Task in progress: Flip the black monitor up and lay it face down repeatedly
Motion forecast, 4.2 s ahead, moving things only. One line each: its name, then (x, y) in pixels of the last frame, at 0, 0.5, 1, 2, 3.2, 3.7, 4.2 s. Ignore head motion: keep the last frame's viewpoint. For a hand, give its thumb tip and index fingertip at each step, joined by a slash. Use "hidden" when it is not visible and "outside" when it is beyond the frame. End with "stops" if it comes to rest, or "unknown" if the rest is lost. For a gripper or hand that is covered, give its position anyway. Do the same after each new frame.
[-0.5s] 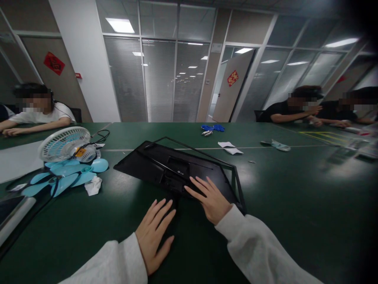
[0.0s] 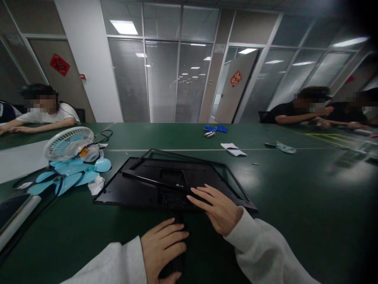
black LG monitor bezel frame: (177, 185) (175, 184) (174, 183) (171, 187) (173, 187) (174, 179) (170, 184)
left hand: (177, 277)/(189, 250) (177, 276)/(186, 251) (179, 275)/(182, 249) (162, 227)/(165, 202) stops
right hand: (209, 209)/(189, 197) (192, 200)/(186, 182) (193, 190)/(190, 184) (198, 194)/(188, 187) (196, 197)/(187, 184) (198, 186)/(187, 179) (195, 190)/(182, 182)

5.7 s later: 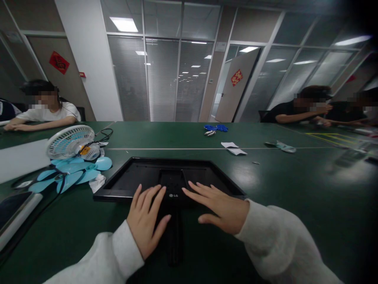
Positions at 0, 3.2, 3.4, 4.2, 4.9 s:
black monitor housing with stand: (172, 179) (172, 179) (175, 172) (172, 181) (189, 170)
black LG monitor bezel frame: (173, 194) (173, 193) (175, 195) (174, 193) (188, 179)
left hand: (163, 211)/(165, 188) (170, 166)/(167, 163) unknown

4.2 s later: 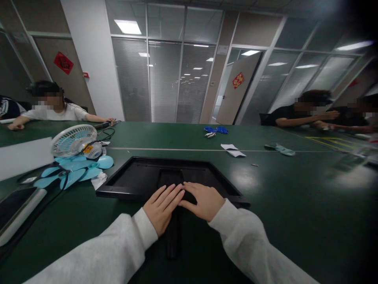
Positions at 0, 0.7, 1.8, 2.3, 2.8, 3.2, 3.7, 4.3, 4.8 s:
black monitor housing with stand: (171, 178) (187, 169) (272, 172) (274, 175) (277, 178) (277, 178) (278, 177) (266, 178) (227, 171)
black LG monitor bezel frame: (172, 189) (186, 177) (269, 176) (273, 176) (277, 176) (280, 176) (272, 172) (255, 173) (218, 168)
left hand: (170, 209)/(184, 193) (169, 208)/(177, 191) (169, 211)/(173, 196) (170, 211)/(174, 196) (171, 211)/(174, 196) (170, 211)/(174, 196) (170, 211)/(174, 196) (169, 213)/(173, 198) (169, 208)/(173, 187)
right hand: (179, 202)/(181, 187) (190, 185)/(195, 178) (260, 175)/(273, 179) unknown

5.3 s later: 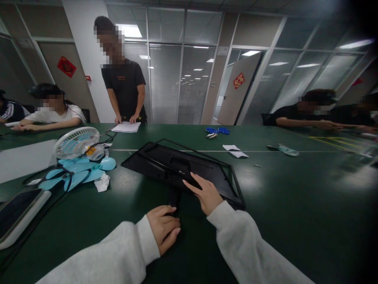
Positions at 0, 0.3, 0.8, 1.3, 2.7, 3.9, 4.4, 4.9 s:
black monitor housing with stand: (180, 170) (174, 173) (168, 179) stops
black LG monitor bezel frame: (179, 171) (176, 177) (172, 181) (173, 180) (177, 189) (176, 189) stops
left hand: (177, 231)/(183, 227) (181, 252)/(189, 242) (185, 267)/(187, 258) (184, 261)/(192, 250) (167, 214)/(173, 194) unknown
right hand: (200, 194)/(184, 182) (199, 196)/(182, 187) (193, 206)/(180, 191) (191, 190)/(185, 179) (206, 196)/(196, 189) (202, 199)/(191, 190) (202, 193)/(192, 186) (198, 192)/(189, 185)

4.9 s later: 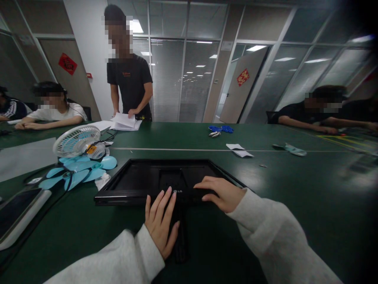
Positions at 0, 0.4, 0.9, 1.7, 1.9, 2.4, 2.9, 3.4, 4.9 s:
left hand: (172, 218)/(176, 196) (172, 218)/(175, 196) (172, 218)/(175, 196) (172, 219)/(175, 195) (173, 219)/(175, 196) (171, 218)/(175, 195) (172, 219)/(176, 196) (172, 218)/(175, 196) (163, 197)/(161, 179)
right hand: (204, 197)/(193, 189) (204, 192)/(193, 184) (204, 191)/(193, 183) (203, 192)/(192, 183) (203, 192)/(192, 184) (203, 190)/(192, 182) (203, 192)/(192, 185) (202, 193)/(191, 185) (210, 190)/(206, 177)

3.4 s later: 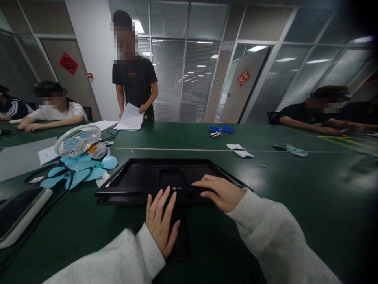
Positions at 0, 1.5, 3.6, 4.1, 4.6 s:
left hand: (173, 217)/(176, 195) (164, 196)/(162, 179) (167, 159)/(164, 150) (170, 166)/(167, 161) (175, 208)/(175, 186)
right hand: (203, 192)/(192, 184) (211, 189)/(206, 177) unknown

